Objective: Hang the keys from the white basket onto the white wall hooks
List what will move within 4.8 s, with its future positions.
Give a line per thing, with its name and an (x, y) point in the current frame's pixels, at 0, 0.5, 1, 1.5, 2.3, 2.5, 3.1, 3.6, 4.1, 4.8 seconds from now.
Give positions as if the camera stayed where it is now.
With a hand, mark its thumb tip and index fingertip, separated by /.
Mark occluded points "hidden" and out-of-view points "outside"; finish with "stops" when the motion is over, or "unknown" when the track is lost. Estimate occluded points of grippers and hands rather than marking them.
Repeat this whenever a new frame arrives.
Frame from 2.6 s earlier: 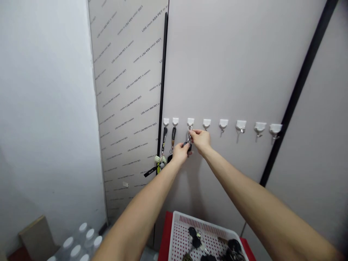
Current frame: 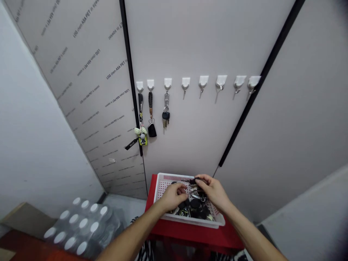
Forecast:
black and silver keys with clip: (195, 187) (193, 184) (188, 185) (203, 188) (196, 193) (196, 185) (186, 110) (182, 114) stops
left hand: (187, 197)/(189, 190) (184, 185)/(183, 183) (179, 181)/(179, 179) (181, 197)/(185, 192) (180, 199)/(185, 194) (188, 190)/(190, 179) (185, 116)/(187, 117) (183, 129)/(182, 127) (175, 187)/(179, 184) (176, 184)/(178, 184)
right hand: (197, 180)/(195, 180) (198, 177)/(191, 178) (193, 184)/(191, 178) (204, 182)/(201, 179) (201, 189)/(200, 193) (196, 175)/(196, 181) (184, 95)/(182, 100) (190, 113)/(188, 111) (186, 193)/(183, 192) (191, 195)/(188, 192)

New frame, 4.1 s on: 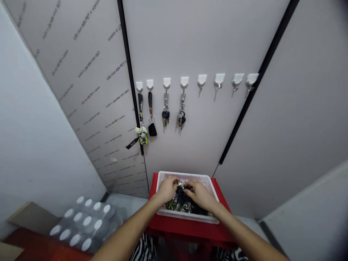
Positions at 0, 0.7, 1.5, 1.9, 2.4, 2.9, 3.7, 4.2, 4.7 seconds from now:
keys on large silver ring: hidden (178, 188) (188, 163) (197, 112) (197, 102) (198, 99) (198, 103) stops
black-headed keys on small ring: hidden hidden hidden hidden hidden hidden (188, 198) (190, 196) (186, 191)
left hand: (176, 185)/(180, 181) (177, 182)/(179, 182) (189, 165)/(192, 163) (198, 116)/(201, 117) (195, 110)/(197, 112) (196, 112)/(198, 112) (181, 200)/(184, 193) (183, 201)/(182, 198) (183, 189)/(182, 186)
right hand: (186, 190)/(184, 189) (191, 192)/(188, 189) (191, 157)/(191, 161) (204, 102)/(204, 105) (202, 91)/(201, 95) (204, 90)/(201, 93) (197, 201)/(190, 195) (197, 196)/(192, 191) (191, 195)/(182, 187)

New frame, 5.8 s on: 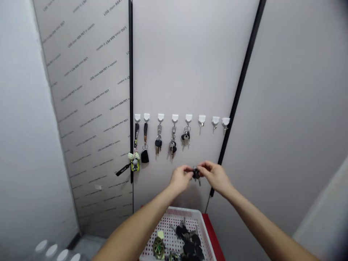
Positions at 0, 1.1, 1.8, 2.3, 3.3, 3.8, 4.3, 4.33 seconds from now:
black-headed keys on small ring: (196, 174) (200, 136) stops
keys with long black fob: hidden hidden (181, 232) (181, 231) (181, 217) (192, 198) (217, 151) (217, 147)
left hand: (192, 174)/(193, 171) (195, 156)/(195, 152) (174, 236)/(181, 229) (175, 233)/(180, 227) (179, 227)/(182, 211) (182, 198)/(183, 196) (213, 165)/(213, 155) (214, 162)/(213, 152)
right hand: (198, 167)/(197, 170) (207, 132)/(205, 130) (189, 243)/(186, 242) (182, 239)/(180, 227) (185, 213)/(184, 218) (196, 195)/(197, 199) (219, 144)/(219, 146) (220, 140)/(220, 143)

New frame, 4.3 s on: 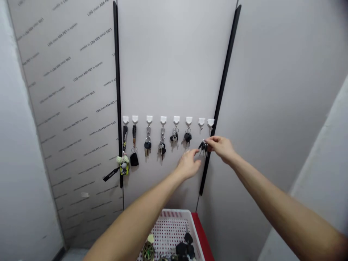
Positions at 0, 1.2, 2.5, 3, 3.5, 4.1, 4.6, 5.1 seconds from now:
keys with long black fob: (203, 146) (199, 137) stops
small bunch of black keys: hidden (179, 247) (182, 227) (186, 202) (205, 157) (212, 136) stops
left hand: (199, 161)/(199, 152) (169, 247)/(172, 238) (176, 228)/(176, 216) (194, 207)/(193, 196) (201, 166)/(200, 161) (214, 151)/(210, 142) (195, 188)/(197, 179) (164, 159)/(148, 136)
right hand: (205, 140)/(205, 143) (184, 249)/(179, 245) (183, 219)/(181, 221) (188, 197)/(189, 199) (209, 150)/(210, 151) (214, 129)/(211, 130) (210, 156)/(207, 155) (176, 165)/(187, 141)

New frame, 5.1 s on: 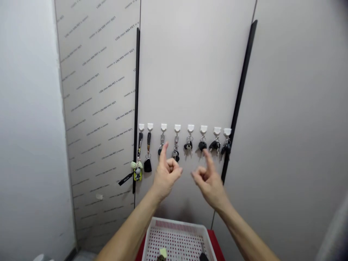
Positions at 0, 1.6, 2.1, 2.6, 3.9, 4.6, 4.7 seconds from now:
black-headed keys on small ring: (202, 145) (210, 141) hidden hidden (206, 142) (211, 143) (212, 143)
keys with long black fob: (215, 146) (220, 145) (223, 132) (215, 142) (213, 134) outside outside
small bunch of black keys: (226, 147) hidden (232, 126) (218, 138) hidden hidden hidden
left hand: (182, 169)/(165, 145) (223, 144)/(221, 144) (222, 129)/(226, 132) (214, 140)/(215, 146) (207, 136)/(209, 140) unknown

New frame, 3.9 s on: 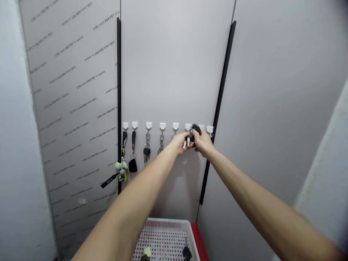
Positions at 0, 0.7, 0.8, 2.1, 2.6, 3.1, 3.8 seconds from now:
black-headed keys on small ring: (188, 139) (193, 141) (194, 141) (188, 224) (177, 252) (176, 251) hidden
keys with long black fob: (195, 131) outside outside outside outside outside (204, 253)
right hand: (193, 130)/(191, 133) (191, 202)/(191, 200) (193, 220)/(190, 221) (215, 240)/(206, 234) (214, 238)/(208, 235) (214, 239)/(208, 236) (193, 221)/(192, 222)

